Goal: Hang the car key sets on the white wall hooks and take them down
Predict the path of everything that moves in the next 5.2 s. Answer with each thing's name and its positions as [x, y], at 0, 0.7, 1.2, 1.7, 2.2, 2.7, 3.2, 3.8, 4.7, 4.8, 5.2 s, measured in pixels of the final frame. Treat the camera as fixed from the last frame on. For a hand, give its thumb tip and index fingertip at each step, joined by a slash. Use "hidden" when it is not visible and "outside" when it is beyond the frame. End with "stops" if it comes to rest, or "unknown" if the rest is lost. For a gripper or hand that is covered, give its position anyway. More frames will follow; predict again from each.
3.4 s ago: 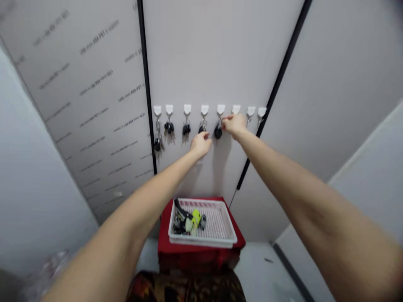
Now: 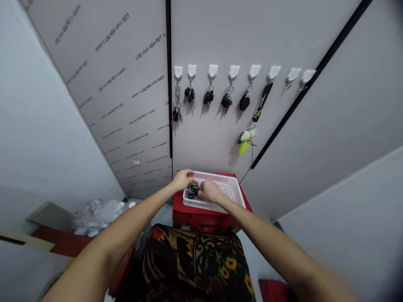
car key with silver clasp: [196, 192] [231, 159] [244, 144] [288, 97] [285, 95] [276, 107] stops
keys with brass ornament: [191, 190] [191, 190] [191, 190] [191, 190] [191, 190] [191, 190] [193, 190] [201, 183] [307, 115] [309, 109] [303, 103]
left hand: [192, 179]/[196, 174] [230, 165]/[234, 154] [245, 143]/[243, 148] [288, 107]/[290, 96] [282, 110]/[283, 104] [241, 138]/[243, 129] [192, 168]/[193, 161] [197, 179]/[203, 173] [300, 122]/[298, 111] [304, 118]/[304, 106] [303, 113]/[303, 103]
right hand: [201, 192]/[200, 193] [235, 155]/[235, 156] [256, 148]/[255, 145] [304, 82]/[302, 81] [297, 86]/[288, 86] [268, 125]/[263, 118] [194, 199]/[194, 196] [206, 181]/[207, 184] [321, 90]/[321, 93] [324, 85]/[325, 87] [316, 84]/[318, 85]

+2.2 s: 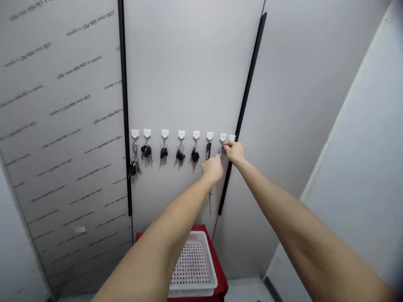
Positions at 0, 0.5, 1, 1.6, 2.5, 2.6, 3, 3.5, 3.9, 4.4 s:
car key with silver clasp: [221, 152] [219, 160] stops
keys with brass ornament: [145, 274] [145, 274] [146, 270] [156, 256] [234, 171] [235, 166] [233, 159] [229, 164] stops
left hand: [220, 165]/[220, 160] [192, 192]/[195, 182] [146, 233]/[149, 222] [153, 249]/[162, 238] [231, 177]/[229, 167] [234, 173]/[233, 163] [233, 167]/[233, 160] [228, 174]/[229, 165] [181, 201]/[180, 189] [139, 177]/[119, 143]
right hand: [225, 147]/[221, 146] [211, 179]/[207, 172] [147, 286]/[150, 278] [163, 251]/[164, 256] [236, 154]/[236, 156] [238, 150]/[238, 152] [236, 147]/[237, 148] [237, 151]/[235, 151] [200, 192]/[198, 181] [153, 180]/[175, 146]

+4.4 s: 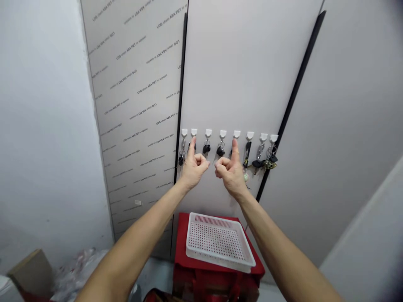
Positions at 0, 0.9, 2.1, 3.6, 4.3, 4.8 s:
black keys with metal clip: [181, 157] [184, 154] [190, 158] [208, 238] stops
black key bunch: [192, 146] [190, 145] [194, 143] [216, 236] stops
small black key set: [207, 149] [207, 149] [207, 149] [207, 149] [208, 149] [207, 132]
black keys on ring: [220, 151] [220, 151] [220, 151] [220, 151] [220, 149] [222, 137]
left hand: [208, 162]/[193, 138] [186, 148]/[184, 149] [192, 146]/[190, 150] [208, 226]/[208, 230] [208, 153]/[206, 150] [205, 136]/[205, 136]
right hand: [218, 165]/[233, 141] [195, 141]/[193, 143] [195, 138]/[194, 142] [217, 231]/[216, 232] [221, 151]/[223, 151] [229, 135]/[227, 136]

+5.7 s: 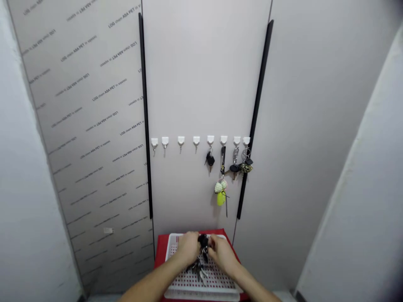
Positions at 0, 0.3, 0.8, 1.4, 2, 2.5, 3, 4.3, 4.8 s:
small black key set: [201, 242] [204, 250] hidden hidden hidden hidden hidden hidden hidden
black car key fob set: [210, 159] [210, 159] [211, 157] [216, 143] [202, 231] [203, 247] hidden hidden hidden
lanyard keys with green charm: [221, 185] [221, 185] [223, 184] [226, 172] [216, 249] [222, 256] [224, 252] stops
car key with silver clasp: [234, 164] [234, 164] [234, 164] [234, 164] [234, 164] [234, 164] [238, 164] [207, 217] [190, 252]
keys with brass ornament: [246, 165] [246, 165] [246, 165] [246, 165] [246, 165] [246, 165] [245, 165] [212, 212] [191, 253]
left hand: [197, 241]/[199, 241] [199, 245]/[200, 248] [216, 159]/[207, 154] [215, 146]/[214, 151] [201, 230]/[199, 236] [199, 237]/[200, 239] [241, 164]/[236, 165] [208, 209]/[207, 215] [190, 248]/[188, 245]
right hand: [213, 250]/[210, 250] [215, 259]/[211, 259] [226, 162]/[229, 159] [229, 150]/[228, 155] [214, 232]/[213, 238] [220, 237]/[217, 234] [249, 158]/[248, 159] [215, 206]/[215, 209] [197, 252]/[196, 253]

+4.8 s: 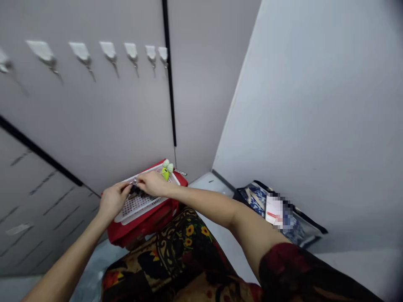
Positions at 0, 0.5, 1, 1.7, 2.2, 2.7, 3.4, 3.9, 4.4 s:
car key with silver clasp: [131, 188] [133, 197] [130, 207] [117, 213] [117, 213] [132, 203] outside outside outside
keys with brass ornament: [138, 188] [137, 193] [140, 193] [132, 194] stops
left hand: [130, 185]/[131, 184] [128, 202]/[130, 196] [128, 213]/[131, 204] [40, 113]/[88, 146] [106, 168]/[113, 184] [137, 206]/[138, 203] outside/[16, 123] outside [32, 130]/[35, 136]
right hand: [138, 185]/[139, 185] [143, 203]/[143, 202] [147, 193]/[148, 196] [92, 105]/[104, 138] [111, 173]/[123, 180] [142, 197]/[142, 198] outside outside [72, 149]/[76, 152]

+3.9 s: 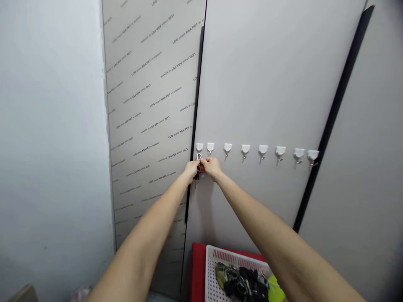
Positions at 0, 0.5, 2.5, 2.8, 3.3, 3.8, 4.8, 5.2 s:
black keys with metal clip: hidden hidden hidden hidden [241, 290] [242, 290] [245, 253] [244, 252]
car key with silver clasp: [198, 168] [200, 176] stops
keys with brass ornament: [223, 274] [223, 274] [213, 170] [210, 174] [208, 177] stops
left hand: [201, 160]/[204, 164] [204, 182]/[202, 184] [216, 160]/[217, 166] [213, 165]/[214, 170] [208, 189]/[206, 187] [216, 246]/[217, 241] [240, 246]/[242, 248] [237, 241]/[237, 233]
right hand: [201, 160]/[197, 163] [217, 204]/[215, 205] [213, 152]/[212, 153] [213, 157]/[210, 157] [232, 223]/[227, 218] [242, 301]/[240, 287] [245, 244]/[246, 250] [246, 253]/[247, 260]

